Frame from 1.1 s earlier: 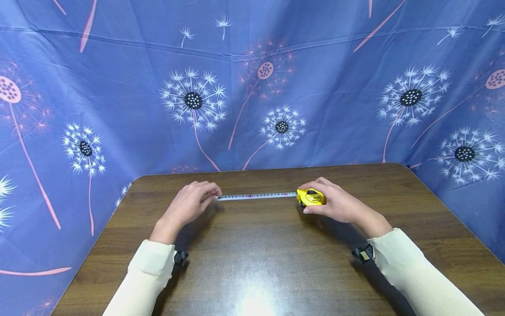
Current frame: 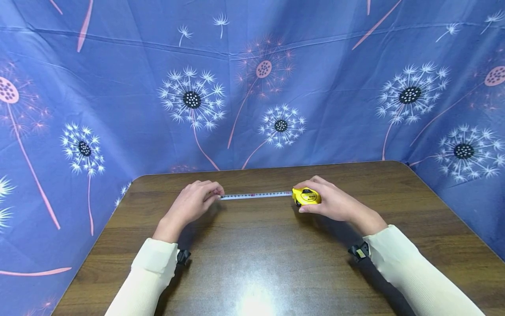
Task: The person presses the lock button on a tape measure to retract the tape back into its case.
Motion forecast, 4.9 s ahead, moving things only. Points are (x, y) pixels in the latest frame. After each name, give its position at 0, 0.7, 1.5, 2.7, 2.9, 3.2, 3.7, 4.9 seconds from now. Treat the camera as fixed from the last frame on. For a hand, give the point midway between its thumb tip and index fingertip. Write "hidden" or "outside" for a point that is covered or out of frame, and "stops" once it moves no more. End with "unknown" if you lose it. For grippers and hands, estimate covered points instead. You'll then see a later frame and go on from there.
yellow tape measure: (307, 197) (304, 198) (301, 199) (296, 201) (294, 201) (292, 202) (291, 202) (286, 202)
left hand: (225, 196) (226, 197) (229, 198) (234, 200) (235, 200) (238, 201) (240, 200) (245, 199)
right hand: (302, 200) (300, 201) (296, 202) (291, 205) (289, 205) (288, 205) (286, 205) (282, 206)

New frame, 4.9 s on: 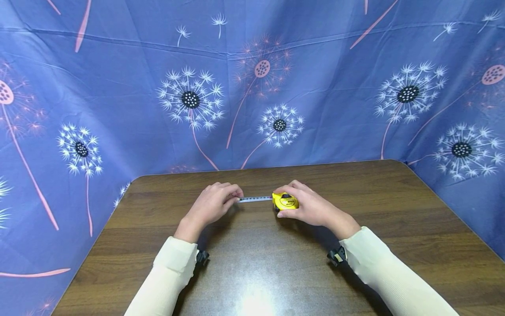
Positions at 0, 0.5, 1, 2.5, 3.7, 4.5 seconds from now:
yellow tape measure: (286, 202) (284, 202) (282, 202) (280, 203) (277, 202) (275, 202)
left hand: (244, 199) (246, 199) (248, 198) (256, 199) (259, 199) (260, 198)
right hand: (281, 206) (279, 205) (278, 205) (275, 206) (272, 206) (270, 206)

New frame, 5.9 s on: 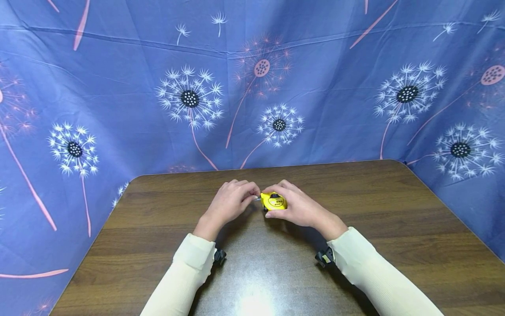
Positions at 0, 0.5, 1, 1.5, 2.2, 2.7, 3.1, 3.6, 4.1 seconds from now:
yellow tape measure: (274, 202) (275, 203) (277, 203) (291, 203) (322, 203) (342, 204) (355, 205) (364, 207) (369, 208)
left hand: (263, 198) (261, 196) (260, 198) (250, 199) (229, 203) (210, 204) (199, 203) (190, 205) (188, 206)
right hand: (268, 206) (270, 207) (273, 207) (287, 207) (318, 206) (339, 205) (353, 207) (362, 207) (367, 209)

